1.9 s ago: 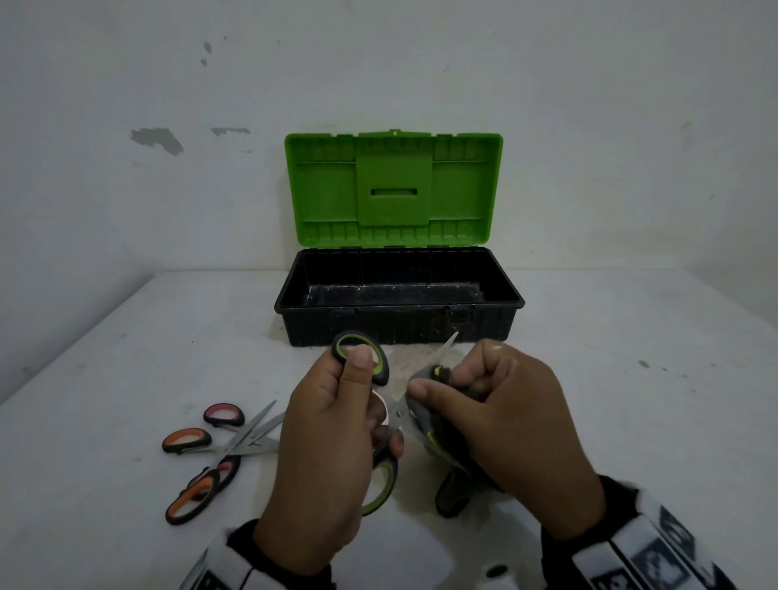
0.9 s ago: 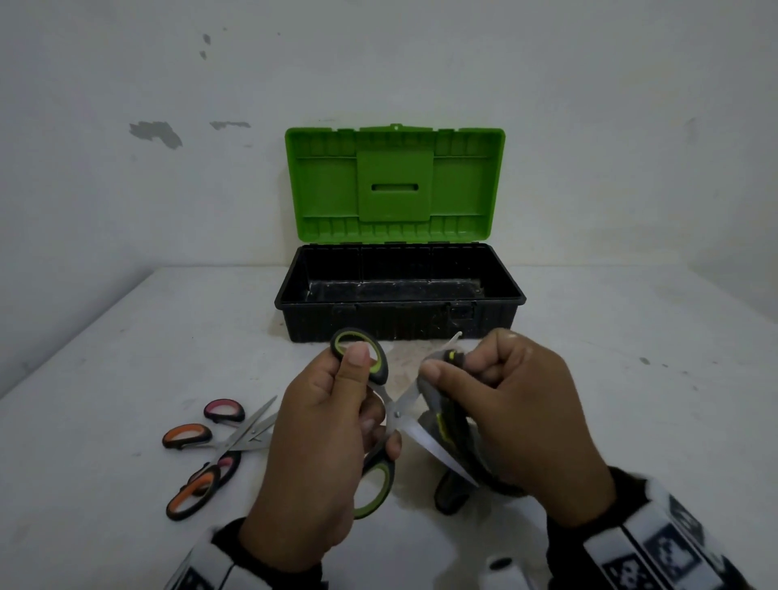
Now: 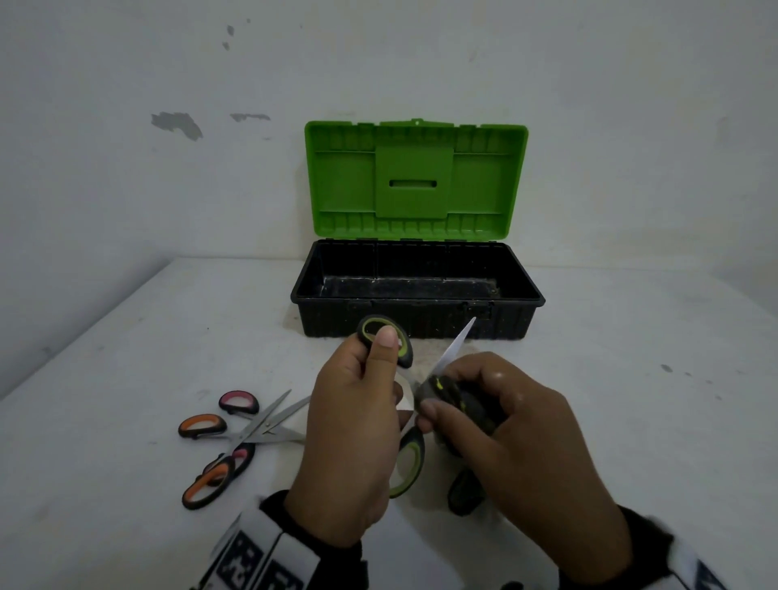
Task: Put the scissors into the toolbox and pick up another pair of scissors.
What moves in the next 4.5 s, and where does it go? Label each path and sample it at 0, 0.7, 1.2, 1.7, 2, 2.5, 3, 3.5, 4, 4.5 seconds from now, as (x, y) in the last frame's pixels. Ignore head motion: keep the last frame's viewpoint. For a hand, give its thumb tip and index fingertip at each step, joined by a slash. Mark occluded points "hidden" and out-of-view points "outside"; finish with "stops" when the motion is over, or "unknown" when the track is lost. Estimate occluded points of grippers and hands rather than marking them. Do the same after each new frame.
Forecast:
green and black handled scissors: (413, 399) (423, 388) (427, 387) (435, 388) (436, 394) (439, 399) (444, 410) (441, 388) (448, 397) (447, 395)
grey cloth with yellow trim: (464, 420) (468, 422) (468, 425) (482, 432) (492, 425) (507, 431) (513, 427) (494, 441) (511, 434) (513, 433)
left hand: (385, 325)/(414, 359) (398, 320)/(421, 354) (404, 320)/(428, 345) (396, 317)/(425, 347) (399, 323)/(429, 354) (409, 326)/(437, 356) (417, 335)/(440, 373) (440, 339)/(450, 366) (444, 343)/(447, 377) (440, 345)/(448, 370)
right hand: (420, 409)/(435, 395) (417, 396)/(440, 407) (433, 379)/(460, 397) (453, 367)/(483, 382) (464, 356)/(495, 374) (477, 344)/(508, 362) (501, 319)/(528, 346) (456, 361)/(491, 382) (485, 320)/(515, 350) (490, 332)/(514, 357)

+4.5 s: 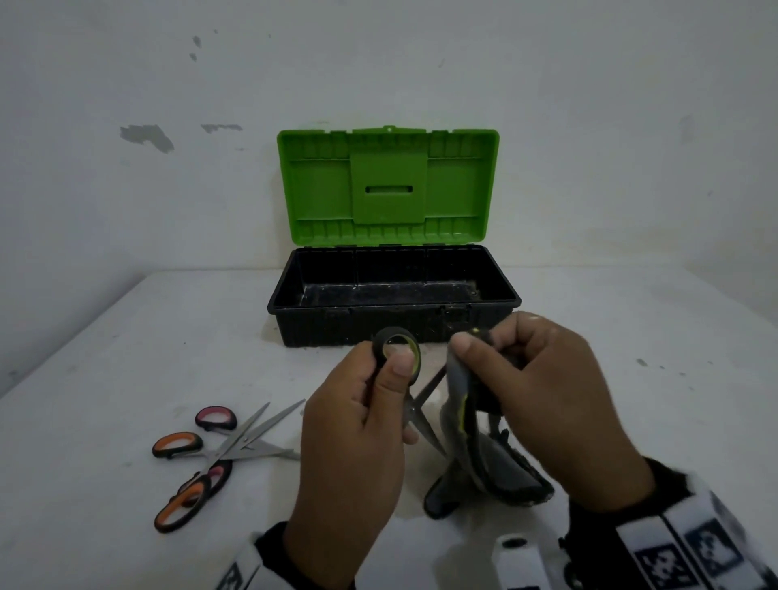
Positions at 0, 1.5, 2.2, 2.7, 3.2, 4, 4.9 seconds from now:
green and black handled scissors: (413, 408) (415, 410) (421, 405) (418, 412) (413, 367) (387, 377) (401, 390)
grey cloth with yellow trim: (483, 440) (465, 462) (470, 456) (488, 425) (484, 441) (467, 451) (455, 453)
left hand: (404, 357)/(416, 382) (404, 369)/(420, 392) (416, 380)/(434, 386) (421, 379)/(428, 389) (426, 394)/(427, 354) (420, 379)/(387, 398) (440, 412)/(396, 410)
right hand: (457, 340)/(483, 364) (433, 383)/(452, 402) (446, 368)/(465, 393) (499, 316)/(512, 349) (474, 350)/(461, 383) (453, 374)/(469, 384) (414, 398)/(435, 388)

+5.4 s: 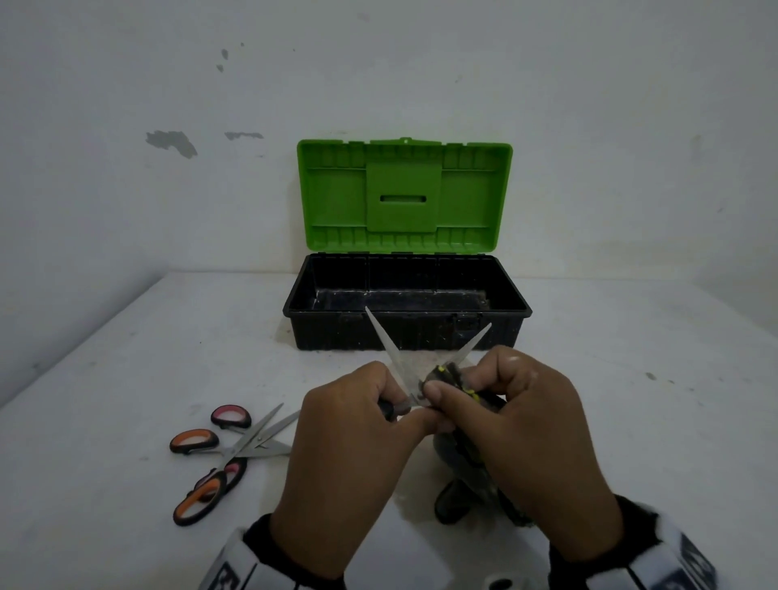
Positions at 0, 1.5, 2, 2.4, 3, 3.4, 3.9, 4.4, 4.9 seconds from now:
green and black handled scissors: (417, 393) (419, 400) (412, 404) (407, 400) (413, 410) (414, 408) (411, 406) (413, 411) (405, 408)
grey cloth with yellow trim: (468, 456) (469, 469) (474, 450) (470, 431) (479, 440) (481, 436) (496, 430) (469, 466) (471, 438)
left hand: (455, 422)/(410, 418) (455, 428)/(400, 422) (450, 433)/(391, 428) (446, 428)/(384, 426) (452, 441)/(394, 435) (453, 436)/(394, 434) (452, 433)/(392, 432) (456, 443)/(395, 435) (443, 444)/(385, 437)
right hand: (429, 390)/(461, 402) (438, 381)/(467, 404) (446, 366)/(475, 393) (458, 348)/(479, 380) (465, 362)/(488, 393) (470, 354)/(487, 386) (498, 321)/(509, 359) (437, 393)/(466, 407) (455, 367)/(486, 389)

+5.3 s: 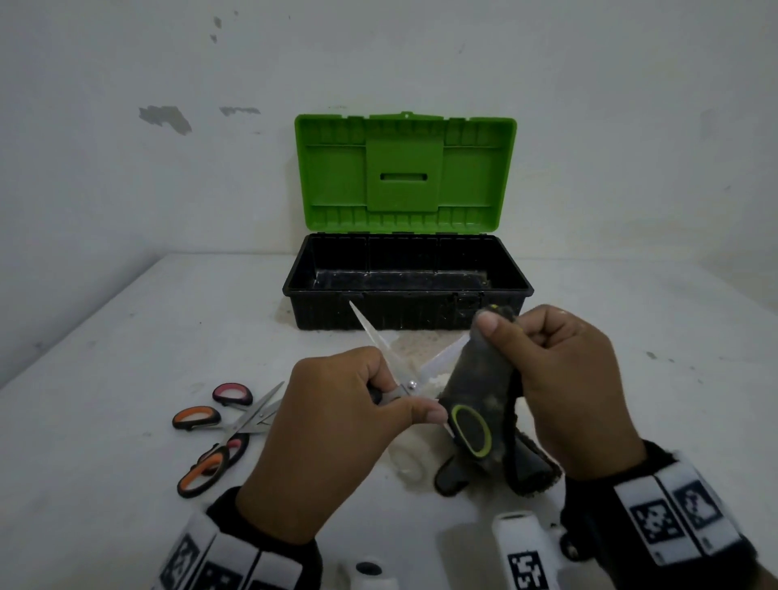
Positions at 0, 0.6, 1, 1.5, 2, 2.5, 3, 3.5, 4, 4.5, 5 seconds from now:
green and black handled scissors: (411, 384) (421, 394) (420, 397) (415, 384) (413, 389) (405, 385) (404, 389) (406, 394) (406, 395) (400, 375) (407, 388)
grey cloth with yellow trim: (490, 408) (496, 427) (500, 426) (495, 435) (483, 420) (491, 412) (480, 428) (465, 433) (461, 440) (492, 417) (503, 420)
left hand: (454, 415)/(395, 411) (446, 422)/(402, 423) (442, 428)/(400, 427) (453, 409)/(396, 406) (449, 416)/(392, 413) (431, 403)/(380, 410) (441, 406)/(385, 407) (445, 409)/(388, 409) (450, 404)/(400, 409) (395, 396)/(395, 399) (383, 378)/(374, 372)
right hand: (484, 314)/(508, 347) (477, 333)/(507, 362) (487, 331)/(514, 359) (465, 369)/(495, 374) (468, 351)/(491, 364) (485, 332)/(510, 348) (433, 361)/(468, 371) (421, 363)/(453, 378) (418, 385)/(432, 388) (478, 330)/(497, 346) (519, 327)/(535, 345)

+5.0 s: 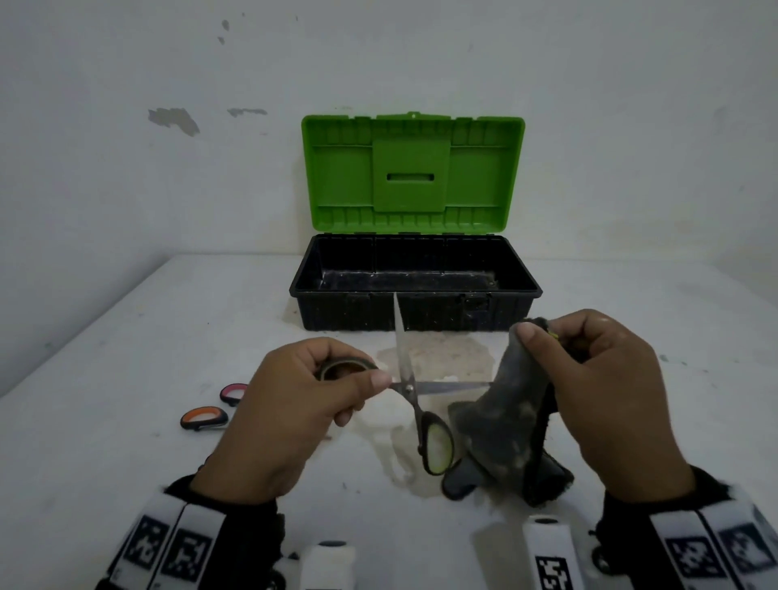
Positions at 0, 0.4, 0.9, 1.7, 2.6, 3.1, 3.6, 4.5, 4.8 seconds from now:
green and black handled scissors: (410, 387) (397, 408) (421, 413) (433, 413) (422, 392) (415, 393) (422, 394) (426, 406) (428, 396)
grey cloth with yellow trim: (507, 420) (496, 426) (469, 455) (478, 433) (507, 408) (479, 407) (463, 427) (459, 417) (459, 414)
left hand: (386, 376)/(377, 371) (371, 335)/(389, 369) (378, 345)/(418, 352) (395, 339)/(435, 361) (399, 353)/(429, 360) (392, 345)/(426, 356) (401, 348)/(434, 361) (411, 358)/(426, 397) (408, 350)/(434, 380)
right hand: (523, 326)/(539, 344) (483, 356)/(500, 366) (432, 393)/(448, 392) (452, 366)/(477, 379) (540, 304)/(534, 329) (482, 372)/(474, 361) (445, 386)/(456, 397) (443, 371)/(462, 381) (447, 364)/(473, 375)

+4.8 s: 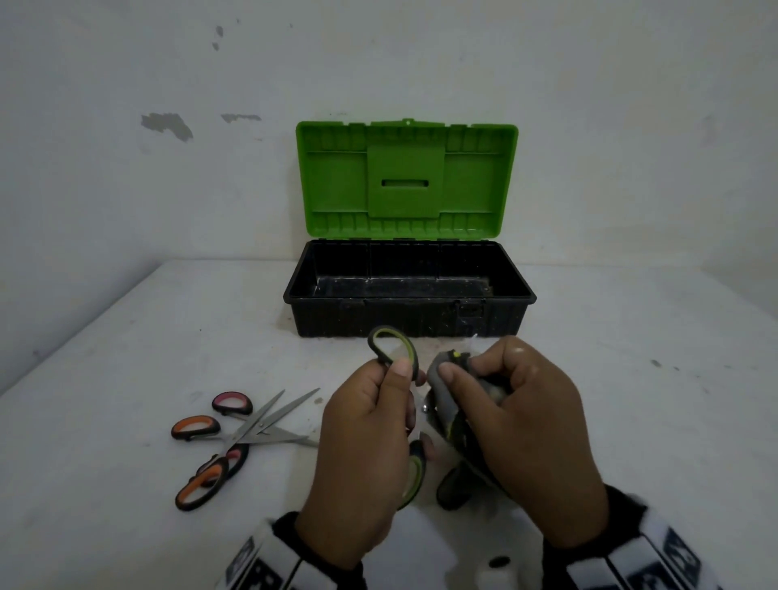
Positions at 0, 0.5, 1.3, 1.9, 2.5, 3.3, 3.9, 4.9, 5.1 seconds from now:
green and black handled scissors: (424, 408) (421, 404) (412, 406) (414, 410) (421, 412) (414, 394) (421, 411) (423, 437) (425, 440)
grey cloth with yellow trim: (456, 426) (469, 429) (463, 429) (470, 425) (491, 416) (473, 455) (482, 449) (483, 430) (486, 445)
left hand: (403, 360)/(430, 390) (400, 353)/(429, 383) (389, 360)/(427, 388) (396, 358)/(430, 393) (403, 364)/(433, 392) (416, 374)/(428, 403) (410, 374)/(423, 403) (415, 388)/(418, 434) (417, 390)/(416, 445)
right hand: (443, 374)/(469, 386) (454, 364)/(478, 381) (452, 378)/(473, 391) (455, 359)/(477, 373) (493, 318)/(507, 337) (436, 379)/(458, 398) (447, 367)/(468, 387) (479, 342)/(468, 367) (472, 384)/(463, 396)

